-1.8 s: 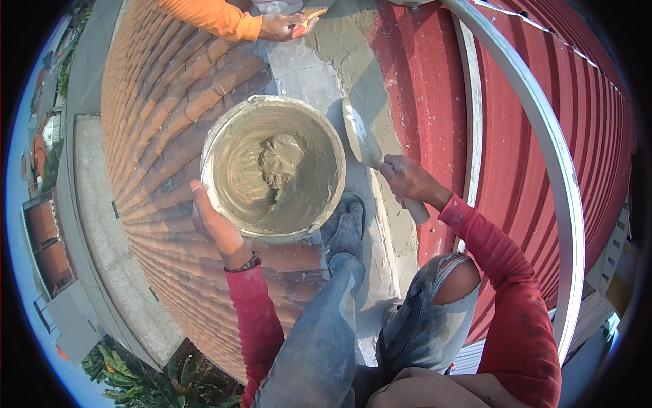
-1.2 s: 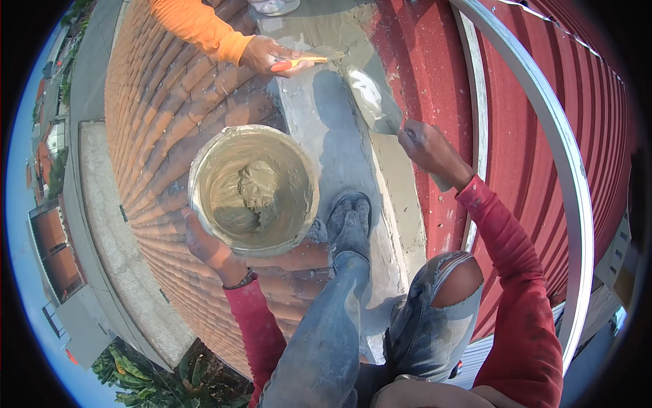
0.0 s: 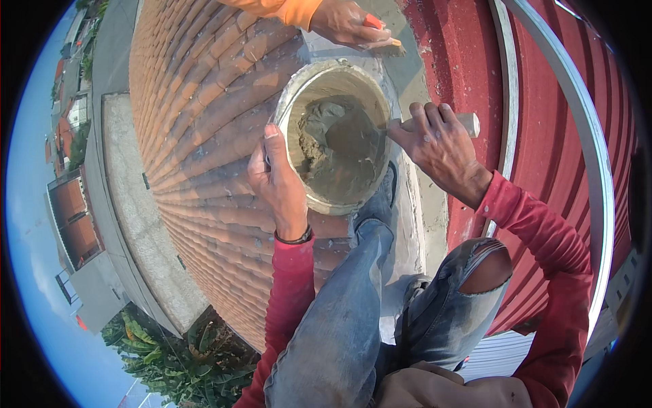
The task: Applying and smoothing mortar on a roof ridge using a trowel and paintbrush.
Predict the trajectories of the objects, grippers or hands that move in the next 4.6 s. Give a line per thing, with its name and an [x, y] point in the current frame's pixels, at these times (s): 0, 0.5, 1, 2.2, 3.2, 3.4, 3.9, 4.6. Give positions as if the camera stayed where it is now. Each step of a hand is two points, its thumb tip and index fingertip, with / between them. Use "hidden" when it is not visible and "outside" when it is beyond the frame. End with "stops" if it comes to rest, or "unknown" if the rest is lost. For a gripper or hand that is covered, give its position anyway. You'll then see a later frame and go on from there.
mortar-caked plastic bucket: [333, 137] [325, 147] [323, 148] [320, 151] [293, 161] [304, 189] [364, 222] [393, 248]
steel masonry trowel: [385, 129] [424, 163] [433, 126] [453, 135] [459, 179] [449, 137] [462, 233] [390, 243]
left hand: [267, 130]/[291, 131] [243, 147]/[265, 138] [242, 149]/[260, 139] [235, 149]/[252, 137] [201, 188]/[218, 162] [200, 242]/[214, 201] [292, 229]/[304, 205] [361, 244]/[357, 245]
right hand: [414, 139]/[404, 122] [449, 190]/[448, 179] [445, 146]/[450, 148] [464, 160]/[469, 162] [466, 203]/[468, 202] [465, 136]/[460, 148] [470, 246]/[468, 248] [408, 257]/[420, 249]

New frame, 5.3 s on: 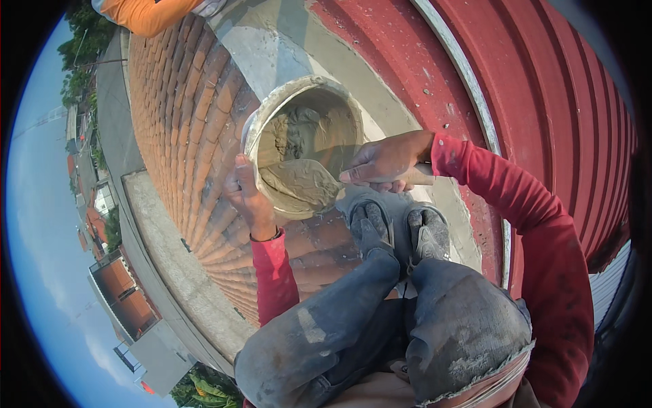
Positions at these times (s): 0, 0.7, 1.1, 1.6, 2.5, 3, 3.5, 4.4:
mortar-caked plastic bucket: [304, 145] [271, 142] stops
steel masonry trowel: [321, 186] [382, 73] [394, 101] [402, 107] [396, 83] [433, 129] [376, 66] [371, 57]
left hand: [231, 160]/[252, 164] [188, 164]/[209, 140] [180, 167]/[201, 144] [184, 159]/[204, 136] [185, 159]/[207, 136] [184, 153]/[205, 128] [187, 164]/[208, 142] [184, 161]/[207, 139]
right hand: [351, 175]/[372, 188] [398, 76]/[397, 73] [404, 109]/[415, 111] [414, 119]/[421, 120] [408, 88]/[419, 88] [452, 138]/[446, 140] [387, 69]/[395, 72] [383, 63]/[398, 67]

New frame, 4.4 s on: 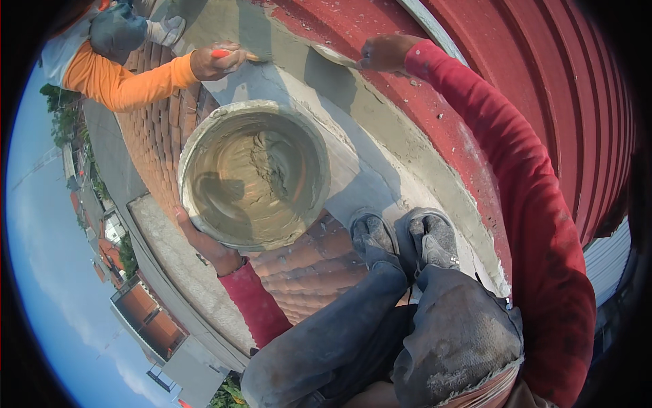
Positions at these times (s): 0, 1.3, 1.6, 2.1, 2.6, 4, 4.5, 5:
mortar-caked plastic bucket: [254, 175] hidden [253, 176] [255, 177] [269, 194] [283, 190] [280, 186] [276, 187]
steel masonry trowel: [346, 60] [391, 108] [396, 121] [398, 124] [399, 113] [390, 104] [380, 83] [381, 82]
right hand: [360, 65]/[377, 66] [414, 126]/[418, 121] [416, 140]/[420, 135] [420, 136]/[418, 125] [414, 135]/[416, 135] [403, 109]/[412, 119] [406, 98]/[410, 94] [410, 86]/[409, 78]

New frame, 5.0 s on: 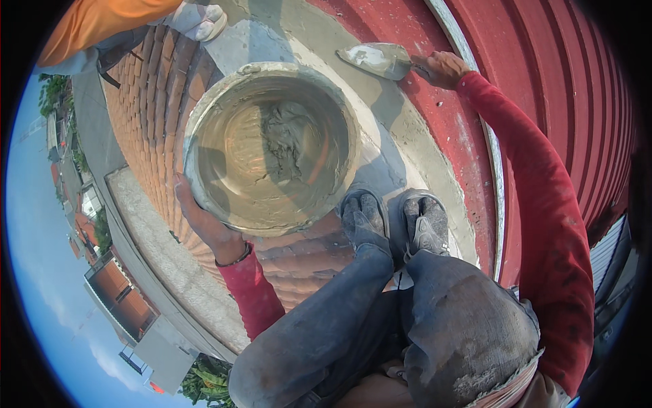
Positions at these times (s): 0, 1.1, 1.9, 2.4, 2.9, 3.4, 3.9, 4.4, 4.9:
mortar-caked plastic bucket: [271, 149] [303, 149] [307, 149] [288, 144] stops
steel masonry trowel: [387, 61] [416, 171] [384, 219] [421, 123] [429, 142] [427, 123] [421, 117] [417, 106] [406, 91]
left hand: [175, 181]/[194, 154] [223, 165]/[245, 151] [225, 172]/[243, 153] [184, 162]/[206, 137] [186, 162]/[209, 136] [185, 155]/[207, 127] [185, 162]/[207, 139] [186, 166]/[206, 140] [183, 161]/[206, 137]
right hand: [416, 69]/[416, 62] [454, 184]/[457, 177] [418, 211]/[432, 221] [434, 140]/[437, 148] [440, 161]/[445, 163] [442, 142]/[444, 144] [440, 142]/[445, 147] [430, 119]/[436, 127] [418, 106]/[423, 109]

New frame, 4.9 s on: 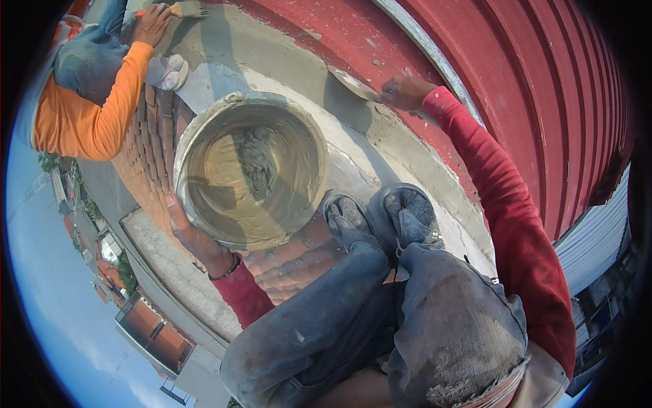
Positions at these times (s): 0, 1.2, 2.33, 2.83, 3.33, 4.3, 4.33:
mortar-caked plastic bucket: [251, 170] [250, 172] [239, 178] [241, 176] stops
steel masonry trowel: [364, 90] [387, 111] [425, 144] [415, 128] [369, 78] [357, 83] [351, 80]
left hand: [169, 204]/[184, 179] [170, 207]/[186, 181] [164, 221]/[178, 195] stops
right hand: [378, 102]/[386, 103] [403, 123]/[411, 129] [444, 150]/[448, 146] [436, 131]/[440, 125] [393, 71]/[391, 63] [387, 93]/[391, 101] [375, 86]/[379, 96]

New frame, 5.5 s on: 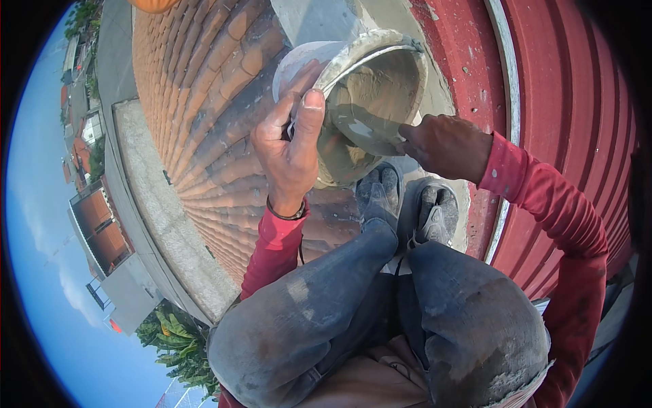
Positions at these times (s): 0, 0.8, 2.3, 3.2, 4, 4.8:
mortar-caked plastic bucket: [359, 102] [307, 88] stops
steel masonry trowel: [382, 136] [454, 155] [448, 122] [465, 174] [466, 155] [440, 65]
left hand: [316, 97]/[313, 72] [206, 96]/[211, 80] [207, 89]/[229, 73] [207, 92]/[226, 77] [207, 88]/[230, 73] [202, 93]/[227, 75]
right hand: [406, 142]/[415, 132] [466, 179]/[471, 174] [462, 144]/[466, 140] [477, 184]/[480, 181] [484, 167]/[487, 161] [464, 72]/[465, 68]

